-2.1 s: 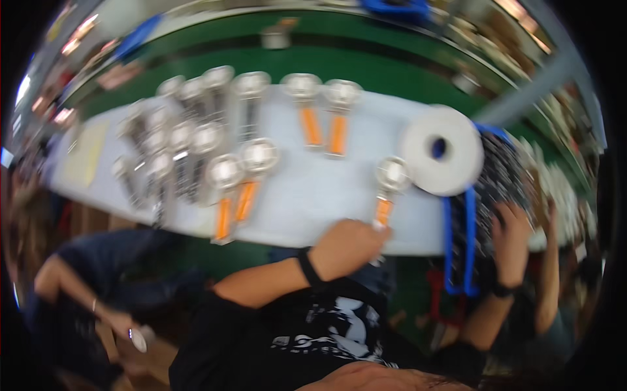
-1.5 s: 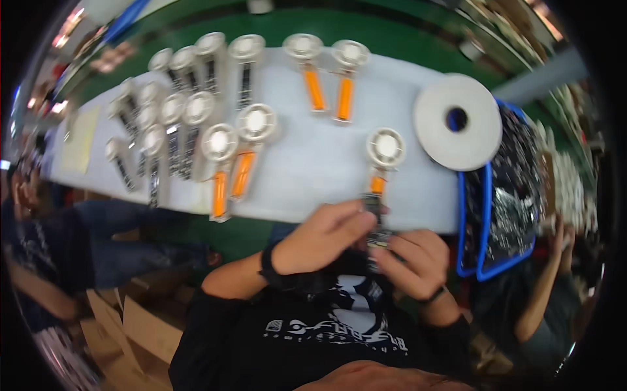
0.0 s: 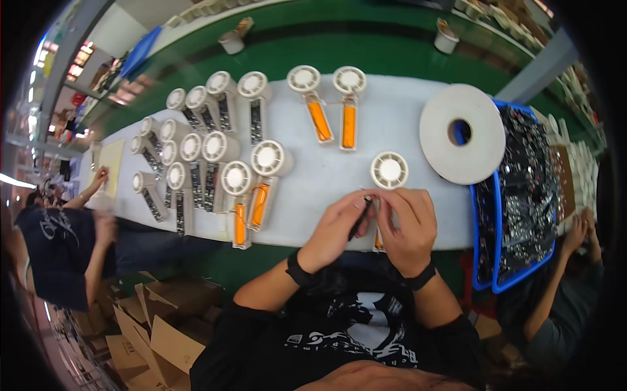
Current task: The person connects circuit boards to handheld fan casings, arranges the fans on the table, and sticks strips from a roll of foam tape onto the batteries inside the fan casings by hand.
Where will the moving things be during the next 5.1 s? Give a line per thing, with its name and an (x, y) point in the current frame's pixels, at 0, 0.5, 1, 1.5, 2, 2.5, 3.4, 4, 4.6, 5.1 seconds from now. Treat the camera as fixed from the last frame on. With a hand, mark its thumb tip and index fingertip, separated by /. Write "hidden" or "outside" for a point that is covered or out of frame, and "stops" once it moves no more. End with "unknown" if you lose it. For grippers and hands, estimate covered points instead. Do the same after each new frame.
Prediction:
black circuit board: (360, 219) (350, 217) (355, 216) (361, 205) (361, 208) (367, 207) (353, 215) (354, 209) (350, 211) (354, 216)
left hand: (357, 196)/(376, 192) (351, 196)/(372, 191) (359, 199)/(372, 191) (361, 202)/(372, 190) (360, 207)/(372, 199) (363, 212)/(372, 213) (364, 223)/(370, 207) (360, 202)/(373, 191) (364, 214)/(373, 206) (350, 78)/(340, 68)
right hand: (385, 199)/(387, 188) (387, 200)/(387, 190) (381, 202)/(381, 193) (382, 203)/(384, 195) (383, 206)/(382, 196) (381, 209)/(377, 199) (378, 206)/(375, 193) (379, 204)/(379, 197) (377, 211)/(373, 202) (380, 205)/(384, 195)

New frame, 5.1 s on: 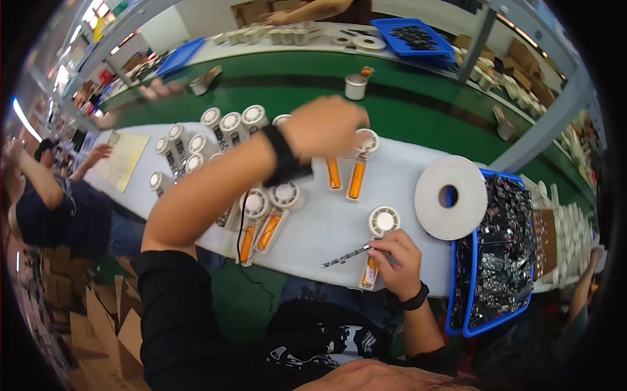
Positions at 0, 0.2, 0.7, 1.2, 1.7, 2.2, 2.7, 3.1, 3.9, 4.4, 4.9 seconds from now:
white handheld fan casing: (379, 239) (379, 239) (379, 239) (379, 239) (377, 240) (383, 247) (381, 247) (380, 247) (381, 247) (382, 229) (319, 142)
black circuit board: (346, 257) (346, 253) (345, 253) (353, 264) (405, 253) (406, 266) (383, 279) (393, 273) (381, 274) (376, 248) (320, 157)
white fan casing with orange battery: (358, 84) (356, 84) (383, 91) (404, 168) stops
left hand: (365, 141)/(358, 130) (367, 85)/(353, 79) (359, 86)/(373, 78) (386, 155)/(411, 157) (376, 238)/(393, 223) (380, 253)/(398, 232) (378, 249)/(394, 227) (376, 245)/(390, 212) (377, 252)/(380, 199) (361, 237)/(358, 202) (342, 259)/(347, 252)
right hand: (370, 251)/(374, 242) (370, 249)/(373, 241) (366, 247)/(368, 240) (371, 251)/(369, 244) (403, 252)/(407, 242) (394, 272)/(399, 264) (375, 287)/(393, 274) (385, 281)/(398, 268) (379, 294)/(389, 253) (358, 257)/(381, 241) (317, 161)/(333, 147)

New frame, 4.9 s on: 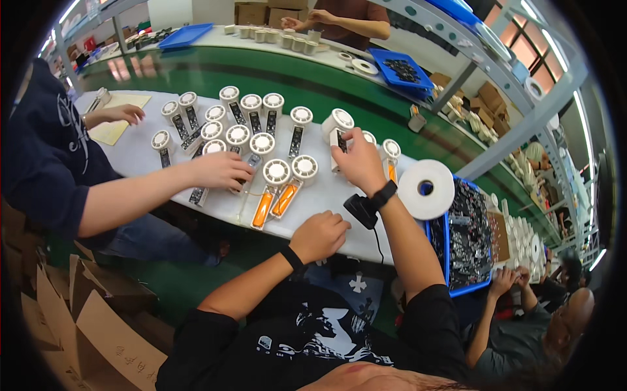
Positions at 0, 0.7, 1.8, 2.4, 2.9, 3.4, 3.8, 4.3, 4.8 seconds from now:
white handheld fan casing: (339, 132) (317, 118) (305, 126) stops
black circuit board: (341, 143) hidden (301, 137) stops
white fan casing with orange battery: (391, 160) (391, 160) (392, 161) (393, 181) stops
white fan casing with orange battery: (339, 143) (339, 143) (339, 143) (335, 144) (342, 167) (354, 187) stops
white fan casing with orange battery: (367, 142) (367, 142) (367, 142) (362, 151) (366, 172) (375, 202) stops
white fan casing with orange battery: (269, 190) (269, 190) (273, 187) (283, 191) (282, 193) (284, 197) (289, 204) (283, 193) (307, 188)
white fan casing with orange battery: (296, 183) (296, 183) (297, 184) (307, 188) (306, 189) (308, 187) (313, 188) (311, 185) (332, 186)
white fan casing with orange battery: (416, 119) (416, 119) (416, 119) (416, 119) (416, 119) (416, 119) (366, 98) (372, 121) (394, 142)
left hand: (341, 234)/(346, 228) (341, 239)/(345, 232) (287, 215)/(285, 190) (299, 221)/(298, 198) (295, 231)/(305, 218) (301, 239)/(311, 226) (304, 246)/(314, 233) (297, 237)/(310, 223) (324, 233)/(330, 222)
right hand: (334, 147)/(346, 139) (305, 137)/(315, 129) (380, 182)/(385, 173) (337, 184)/(337, 161) (342, 209)/(340, 192) (367, 88)/(371, 78) (371, 106)/(362, 91) (372, 133)/(373, 109) (377, 117)/(398, 130)

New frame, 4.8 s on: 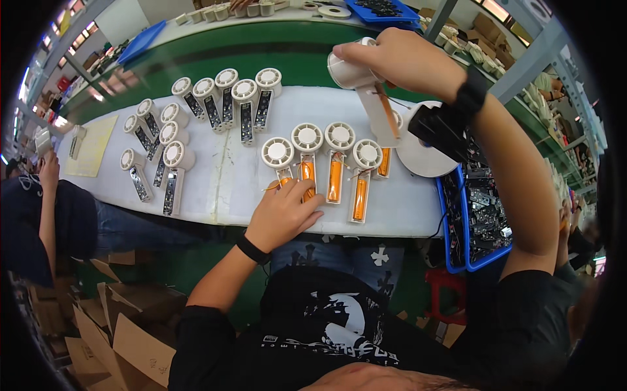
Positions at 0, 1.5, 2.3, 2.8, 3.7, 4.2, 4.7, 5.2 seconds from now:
white fan casing with orange battery: (367, 88) (347, 99) stops
white foam tape roll: (427, 142) (452, 118) (348, 173) (357, 168) (346, 172) (374, 216) (334, 174) (275, 149)
left hand: (314, 212)/(317, 199) (303, 229)/(304, 225) (385, 254)/(371, 176) (363, 252)/(363, 176) (354, 221)/(362, 170) (319, 270)/(290, 212) (338, 262)/(324, 176) (311, 198)/(285, 140)
right hand: (337, 61)/(376, 71) (467, 106)/(476, 84) (366, 255)/(382, 235) (362, 249)/(394, 153) (365, 240)/(387, 152) (404, 199)/(419, 182) (378, 155)/(384, 137) (321, 189)/(325, 167)

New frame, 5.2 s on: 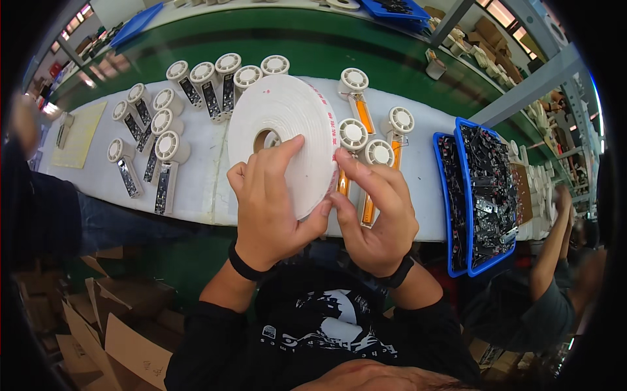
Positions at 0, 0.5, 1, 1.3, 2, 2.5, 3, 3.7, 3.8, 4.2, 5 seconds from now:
white foam tape roll: (282, 147) (268, 153) (251, 163) (248, 155) (254, 162) (206, 157) (242, 164) (242, 161) (241, 160) (250, 160) (259, 155)
strip of foam tape: hidden (315, 187) (286, 198) (268, 181) (280, 177) (291, 214) stops
left hand: (322, 202)/(299, 140) (299, 194)/(274, 141) (275, 195)/(248, 149) (268, 175)/(245, 144) (274, 181)/(255, 148) (210, 186)/(199, 144) (248, 190)/(233, 149) (251, 188)/(236, 146) (249, 187)/(235, 144) (263, 198)/(244, 143) (288, 192)/(270, 135)
right hand: (337, 196)/(347, 174) (320, 195)/(327, 155) (297, 231)/(289, 228) (277, 194)/(278, 208) (285, 185)/(295, 124) (301, 214)/(298, 176) (299, 214)/(293, 193) (303, 219)/(298, 207) (303, 219)/(298, 208) (301, 216)/(295, 207) (305, 198)/(312, 159)

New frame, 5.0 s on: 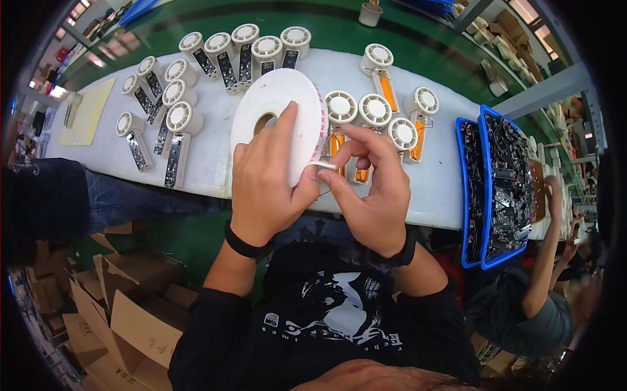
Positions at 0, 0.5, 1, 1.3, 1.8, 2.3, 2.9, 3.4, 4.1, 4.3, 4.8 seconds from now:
white foam tape roll: (279, 125) (259, 116) (267, 126) (270, 126) (269, 126) (270, 127) (284, 121) (281, 116) (255, 110) (278, 121) (281, 124)
strip of foam tape: (324, 165) (371, 148) (340, 172) (344, 170) (339, 168) (337, 161) stops
strip of foam tape: hidden hidden hidden hidden hidden hidden hidden hidden (422, 191) (375, 167) (361, 168)
left hand: (308, 166)/(291, 105) (252, 143)/(245, 102) (269, 153)/(260, 105) (271, 153)/(262, 106) (272, 151)/(261, 106) (275, 161)/(264, 108) (308, 177)/(288, 106) (323, 162)/(297, 95) (270, 138)/(256, 98) (279, 146)/(267, 98) (285, 149)/(274, 104)
right hand: (327, 173)/(338, 131) (370, 156)/(380, 112) (346, 169)/(331, 138) (348, 169)/(334, 137) (345, 171)/(329, 143) (346, 164)/(339, 146) (351, 159)/(348, 132) (341, 173)/(343, 142) (399, 182)/(444, 157) (380, 167)/(389, 131) (362, 172)/(364, 145)

